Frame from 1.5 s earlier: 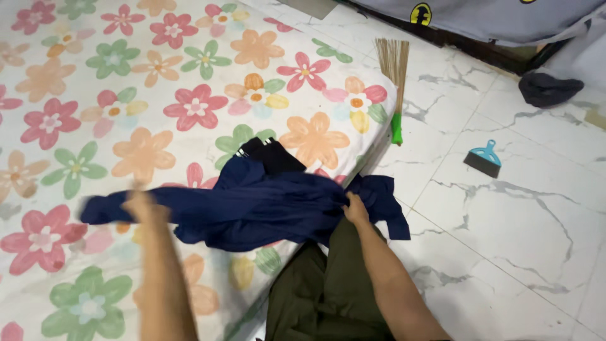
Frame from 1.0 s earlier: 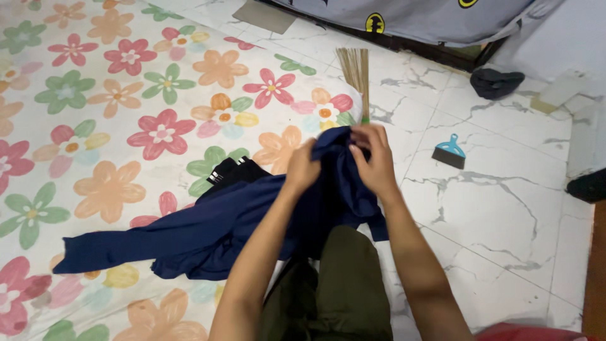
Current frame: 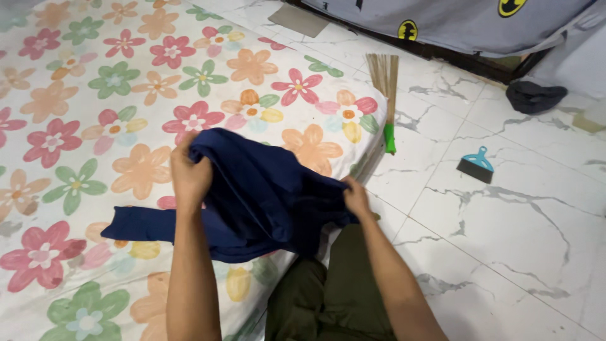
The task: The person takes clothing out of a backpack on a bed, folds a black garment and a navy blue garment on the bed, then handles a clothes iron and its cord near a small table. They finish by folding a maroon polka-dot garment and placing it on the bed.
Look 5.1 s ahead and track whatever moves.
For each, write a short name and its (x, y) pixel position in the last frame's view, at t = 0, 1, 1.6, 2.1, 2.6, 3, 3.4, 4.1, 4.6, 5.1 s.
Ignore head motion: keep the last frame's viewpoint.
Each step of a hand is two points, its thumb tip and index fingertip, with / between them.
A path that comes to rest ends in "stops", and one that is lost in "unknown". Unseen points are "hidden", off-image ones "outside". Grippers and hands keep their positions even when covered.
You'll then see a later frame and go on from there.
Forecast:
navy blue hooded jacket: (256, 199) (272, 207) (290, 219) (283, 228) (290, 225) (279, 199) (287, 195) (397, 127) (382, 135) (315, 150)
left hand: (207, 151)/(205, 138) (326, 212)/(324, 206) (391, 280)/(409, 262) (380, 222)/(384, 215) (333, 193)/(337, 189) (176, 140)/(182, 143) (267, 114)/(265, 99) (370, 182)/(349, 139) (347, 159)/(342, 131) (299, 135)/(291, 128)
right hand: (345, 189)/(341, 180) (341, 218)/(337, 213) (347, 182)/(345, 174) (343, 182)/(341, 176) (335, 185)/(333, 178) (515, 152)/(519, 149) (306, 238)/(316, 225) (597, 16)/outside outside (342, 109)/(338, 81)

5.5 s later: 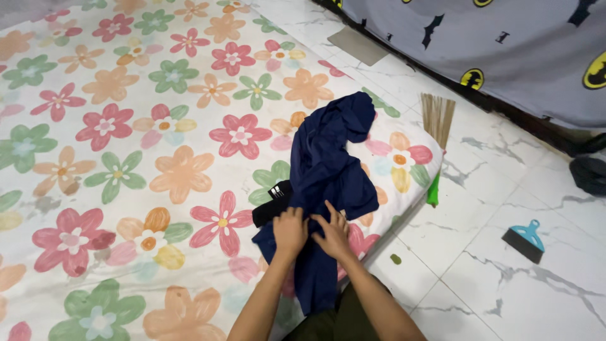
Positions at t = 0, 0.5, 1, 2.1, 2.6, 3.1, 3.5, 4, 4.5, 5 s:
navy blue hooded jacket: (324, 175) (323, 188) (328, 192) (317, 186) (311, 174) (307, 170) (305, 171) (295, 178) (296, 181) (292, 184)
left hand: (308, 220)/(300, 215) (306, 244)/(298, 231) (347, 259)/(337, 235) (321, 256)/(321, 240) (225, 225)/(215, 223) (203, 202)/(184, 198) (247, 210)/(243, 208) (277, 236)/(280, 228) (309, 241)/(307, 235) (313, 246)/(310, 243)
right hand: (316, 238)/(314, 216) (425, 239)/(428, 233) (355, 227)/(355, 223) (364, 225)/(369, 221) (349, 213)/(362, 202) (400, 216)/(409, 214) (385, 224)/(400, 210) (374, 232)/(372, 226) (326, 231)/(324, 228) (321, 236)/(322, 231)

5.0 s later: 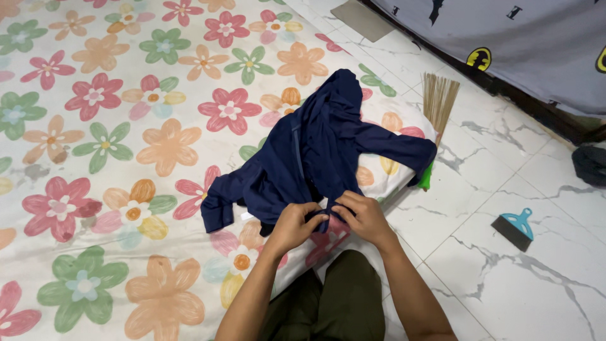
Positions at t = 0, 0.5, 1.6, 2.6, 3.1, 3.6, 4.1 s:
navy blue hooded jacket: (309, 156) (308, 156) (303, 160) (316, 158) (307, 163) (312, 163) (301, 205)
left hand: (326, 217)/(323, 215) (327, 214)/(323, 214) (321, 212)/(318, 216) (310, 229)/(310, 233) (306, 229)/(307, 236) (313, 249)/(310, 251) (180, 294)/(185, 292)
right hand: (335, 208)/(336, 204) (334, 211)/(335, 208) (326, 216)/(327, 216) (314, 224)/(318, 218) (310, 232)/(313, 230) (360, 180)/(364, 182) (394, 187)/(393, 185)

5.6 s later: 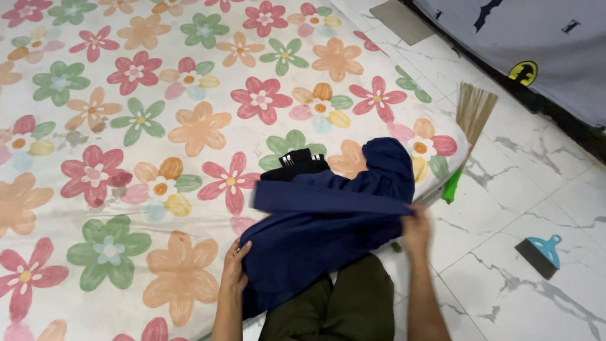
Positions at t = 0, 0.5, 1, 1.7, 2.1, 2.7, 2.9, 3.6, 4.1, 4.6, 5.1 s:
navy blue hooded jacket: (327, 223) (407, 178) (424, 19) (343, 170) (336, 155) (368, 48) (372, 52) (329, 187) (327, 194) (330, 188) (312, 203)
left hand: (253, 244)/(251, 233) (300, 145)/(298, 141) outside (237, 215)/(234, 207) (252, 198)/(253, 194) (239, 28)/(229, 28) (237, 54)/(218, 46) (309, 196)/(304, 179) (328, 146)/(327, 145) (227, 209)/(226, 197) (237, 164)/(235, 151)
right hand: (405, 216)/(406, 209) outside outside (496, 199)/(495, 193) (376, 172)/(385, 163) outside (500, 33)/(517, 25) (387, 214)/(400, 212) (405, 248)/(410, 243) (388, 251)/(390, 239) (364, 159)/(370, 144)

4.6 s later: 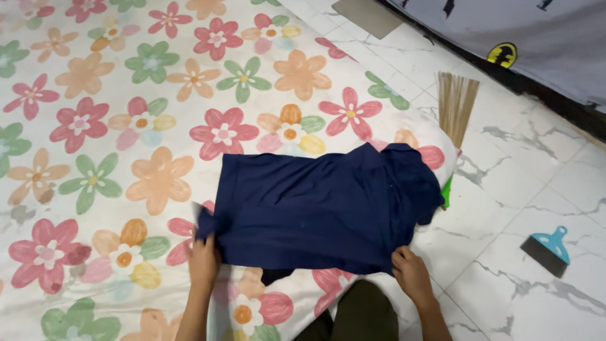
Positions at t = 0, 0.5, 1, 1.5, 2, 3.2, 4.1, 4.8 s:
navy blue hooded jacket: (320, 210) (304, 227) (291, 243) (291, 238) (299, 234) (277, 235) (281, 243) (266, 228)
left hand: (214, 249)/(211, 235) (219, 195)/(215, 182) (199, 209)/(196, 199) (256, 233)/(249, 213) (275, 233)/(264, 210) (190, 191)/(209, 179) (290, 243)/(270, 217) (349, 309)/(337, 279)
right hand: (390, 270)/(391, 257) (351, 172)/(355, 155) (384, 210)/(388, 201) (367, 205)/(387, 190) (434, 212)/(458, 213) (316, 265)/(308, 240) (386, 253)/(371, 257) (288, 256)/(277, 246)

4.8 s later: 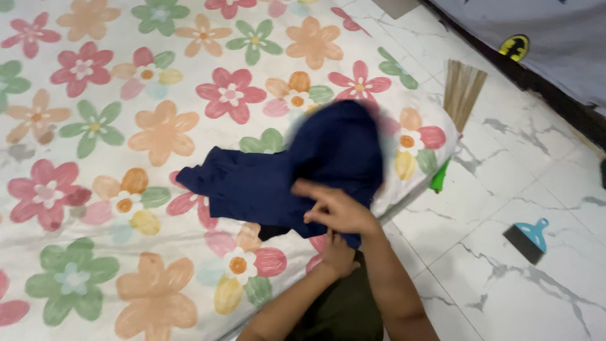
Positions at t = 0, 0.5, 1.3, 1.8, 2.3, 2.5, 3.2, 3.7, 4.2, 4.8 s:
navy blue hooded jacket: (298, 180) (289, 189) (273, 182) (259, 164) (317, 176) (327, 169) (353, 144) (370, 130) (399, 109) (301, 292)
black garment with white stripes: (273, 231) (273, 231) (273, 231) (273, 231) hidden hidden hidden hidden (427, 176) hidden
left hand: (359, 270)/(352, 242) (304, 207)/(298, 185) (277, 201)/(291, 193) (251, 218)/(276, 206) (262, 226)/(270, 220) (261, 230)/(264, 223) (297, 239)/(263, 227) (329, 230)/(289, 212) (379, 192)/(401, 161) outside
right hand: (322, 207)/(315, 194) (362, 207)/(370, 200) (316, 175)/(322, 162) (274, 154)/(273, 143) (350, 171)/(359, 154) (362, 159)/(356, 158) (374, 148)/(361, 144) (394, 134)/(377, 132) (428, 100)/(403, 129) (344, 282)/(315, 276)

